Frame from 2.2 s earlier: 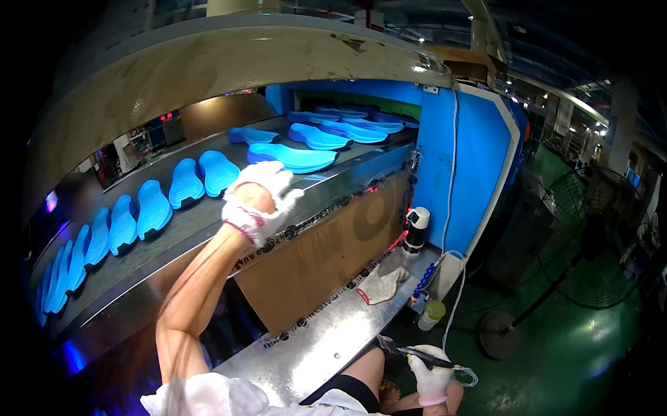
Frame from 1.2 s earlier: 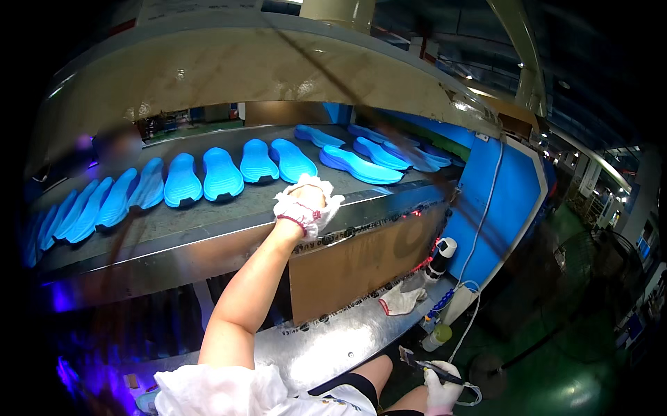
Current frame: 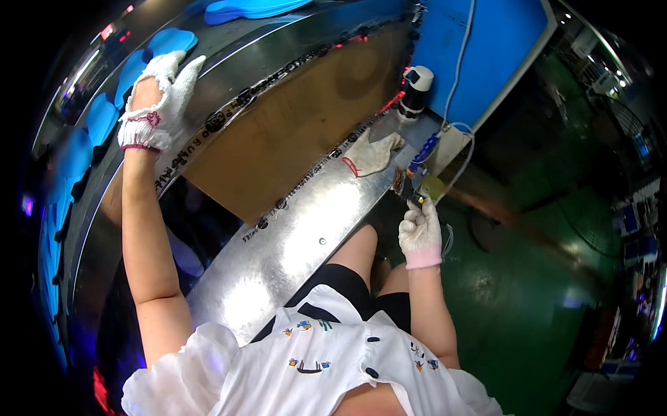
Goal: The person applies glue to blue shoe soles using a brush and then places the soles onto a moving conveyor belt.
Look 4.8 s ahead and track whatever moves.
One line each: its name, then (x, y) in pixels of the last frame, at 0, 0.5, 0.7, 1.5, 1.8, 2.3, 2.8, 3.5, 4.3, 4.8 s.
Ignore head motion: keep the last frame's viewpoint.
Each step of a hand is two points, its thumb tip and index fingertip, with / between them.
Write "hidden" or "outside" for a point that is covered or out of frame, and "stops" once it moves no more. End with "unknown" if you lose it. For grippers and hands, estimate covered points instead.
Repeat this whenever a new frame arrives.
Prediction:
black glue brush with tube: (411, 191) (389, 162) (386, 162) (399, 162) (390, 159) (380, 157) (382, 150) (383, 135) (404, 160) (391, 164)
blue chair with brown woven cushion: hidden (312, 324) (312, 324) (312, 324) (312, 324) (312, 324) (312, 324) (312, 324) (344, 357) (379, 396)
left hand: (192, 64)/(181, 52) (155, 96)/(165, 76) (152, 102)/(164, 81) (184, 75)/(176, 85) (190, 74)/(179, 90) (195, 70)/(183, 90) (192, 69)/(182, 93) (276, 222)/(262, 212) (333, 413)/outside outside
right hand: (427, 200)/(421, 195) (409, 165)/(399, 164) (406, 164)/(397, 163) (417, 159)/(408, 157) (407, 154)/(398, 156) (398, 150)/(390, 155) (400, 143)/(392, 148) (400, 126)/(390, 130) (419, 147)/(410, 152) (407, 149)/(400, 153)

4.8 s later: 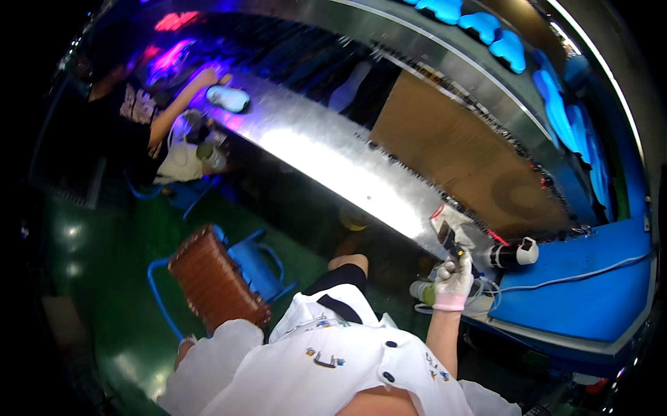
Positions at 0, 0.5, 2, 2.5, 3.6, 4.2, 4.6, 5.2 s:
black glue brush with tube: (451, 242) (471, 219) (494, 123) (496, 131) (413, 157) (457, 155) (472, 174) (499, 200)
blue shoe sole: (509, 51) (509, 51) (476, 94) (454, 95) (448, 138) (455, 126) (459, 114) (547, 48)
left hand: (193, 318)/(190, 324) (394, 89)/(397, 82) (437, 70)/(485, 111) (409, 73)/(465, 110) (438, 105)/(449, 117) (461, 92)/(460, 107) (472, 78)/(463, 114) (517, 81)/(522, 67)
right hand: (468, 253)/(462, 249) (482, 228)/(478, 223) (492, 128)/(501, 124) (473, 127)/(485, 120) (411, 164)/(414, 146) (448, 170)/(453, 153) (465, 174)/(475, 158) (493, 202)/(504, 193)

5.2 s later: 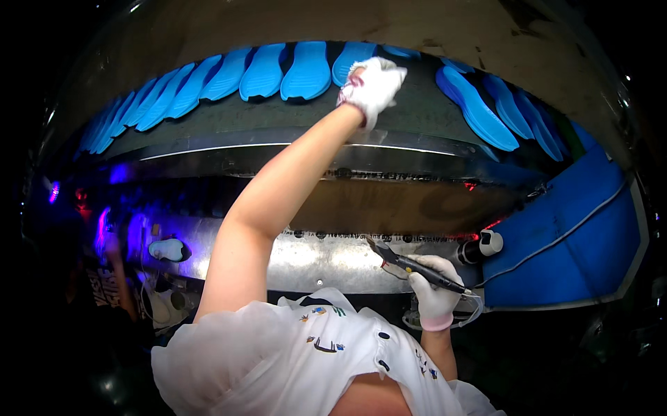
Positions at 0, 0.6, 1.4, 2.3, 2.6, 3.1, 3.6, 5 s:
black glue brush with tube: (415, 267) (436, 238) (348, 277) (318, 313) (318, 307) (328, 296) (346, 288) (424, 238)
blue shoe sole: (351, 60) (349, 117) (315, 193) (319, 209) (343, 233) (338, 247) (326, 235) (417, 92)
blue shoe sole: (306, 72) (306, 72) (306, 72) (306, 72) (306, 72) (306, 72) (306, 72) (279, 148)
left hand: (387, 96)/(386, 72) (312, 157)/(306, 143) (274, 191)/(352, 189) (267, 193)/(348, 190) (294, 185)/(336, 194) (327, 186)/(346, 199) (306, 167)/(338, 184) (228, 157)/(292, 153)
right hand: (409, 272)/(417, 258) (445, 245)/(447, 237) (347, 267)/(350, 257) (325, 299)/(318, 293) (333, 310)/(325, 305) (338, 308)/(329, 300) (360, 299)/(353, 287) (438, 241)/(434, 234)

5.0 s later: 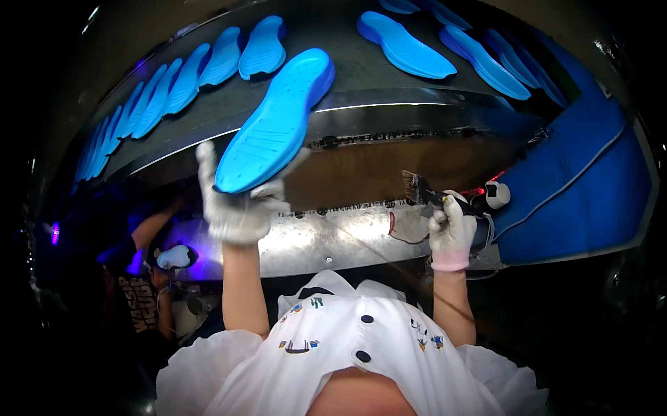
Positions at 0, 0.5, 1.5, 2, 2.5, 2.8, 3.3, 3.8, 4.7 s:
black glue brush with tube: (434, 197) (396, 124) (342, 212) (335, 249) (345, 256) (360, 243) (401, 239) (425, 226) (310, 154)
blue shoe sole: (274, 122) (335, 148) (309, 156) (352, 194) (342, 193) (331, 189) (325, 47) outside outside
blue shoe sole: (263, 48) (263, 48) (263, 48) (263, 48) (263, 48) (263, 48) (263, 48) (263, 48) (271, 168)
left hand: (223, 139)/(288, 125) (277, 159)/(357, 145) (260, 167)/(338, 146) (306, 162)/(336, 162) (298, 147)/(324, 153) (284, 141)/(316, 159) (269, 35)/(345, 31) (282, 73)/(273, 67) (223, 187)/(295, 158)
right hand: (448, 198)/(443, 191) (382, 126)/(391, 117) (344, 221)/(341, 210) (337, 261)/(328, 250) (349, 266)/(341, 255) (361, 252)/(355, 237) (388, 251)/(394, 231) (418, 231)/(424, 218) (296, 156)/(303, 141)

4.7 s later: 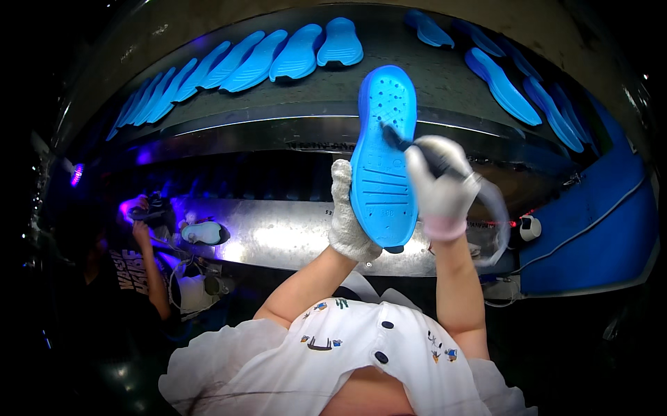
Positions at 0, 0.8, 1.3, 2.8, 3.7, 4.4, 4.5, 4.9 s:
black glue brush with tube: (422, 155) (377, 243) (377, 251) (452, 243) (467, 225) (435, 147) (406, 162) (370, 215)
blue shoe sole: (384, 158) (370, 165) (398, 181) (413, 109) (445, 62) stops
blue shoe sole: (340, 44) (340, 44) (340, 44) (340, 44) (352, 79) (390, 148) (382, 146) (370, 163)
left hand: (324, 165)/(388, 158) (316, 166)/(394, 167) (341, 136)/(396, 152) (363, 65)/(442, 100) (315, 116)/(315, 108) (338, 139)/(403, 146) (334, 151)/(390, 151) (324, 166)/(382, 171)
right hand: (409, 153)/(419, 142) (375, 243)/(370, 228) (379, 260)/(373, 250) (435, 251)/(447, 230) (471, 226)/(471, 219) (433, 148)/(439, 144) (399, 161)/(407, 155) (356, 208)/(366, 196)

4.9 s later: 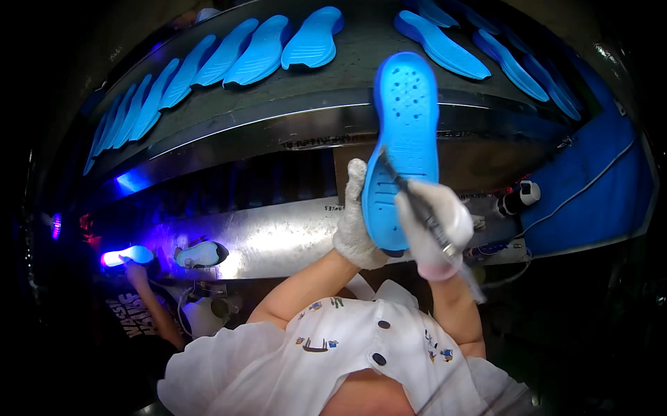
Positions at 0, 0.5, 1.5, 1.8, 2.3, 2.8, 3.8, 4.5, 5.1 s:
black glue brush with tube: (417, 205) (431, 190) (387, 254) (386, 250) (406, 220) (457, 204) (433, 173) (371, 202) (361, 243)
blue shoe sole: (402, 152) (374, 148) (396, 189) (375, 179) (352, 168) (373, 5) outside stops
blue shoe sole: (312, 40) (312, 40) (312, 40) (312, 40) (312, 40) (312, 40) (311, 136) (345, 158) (312, 157)
left hand: (349, 162)/(407, 159) (311, 172)/(389, 158) (351, 144)/(370, 153) (330, 119)/(357, 143) (303, 121)/(336, 139) (375, 28)/(359, 31) (258, 137)/(344, 129) (293, 171)/(366, 154) (276, 162)/(356, 143)
right hand: (398, 200)/(412, 187) (414, 201)/(423, 185) (399, 259)/(388, 252) (395, 255)/(385, 244) (406, 224)/(399, 210) (458, 210)/(460, 194) (452, 168)/(447, 163) (360, 205)/(365, 185) (353, 247)/(351, 235)

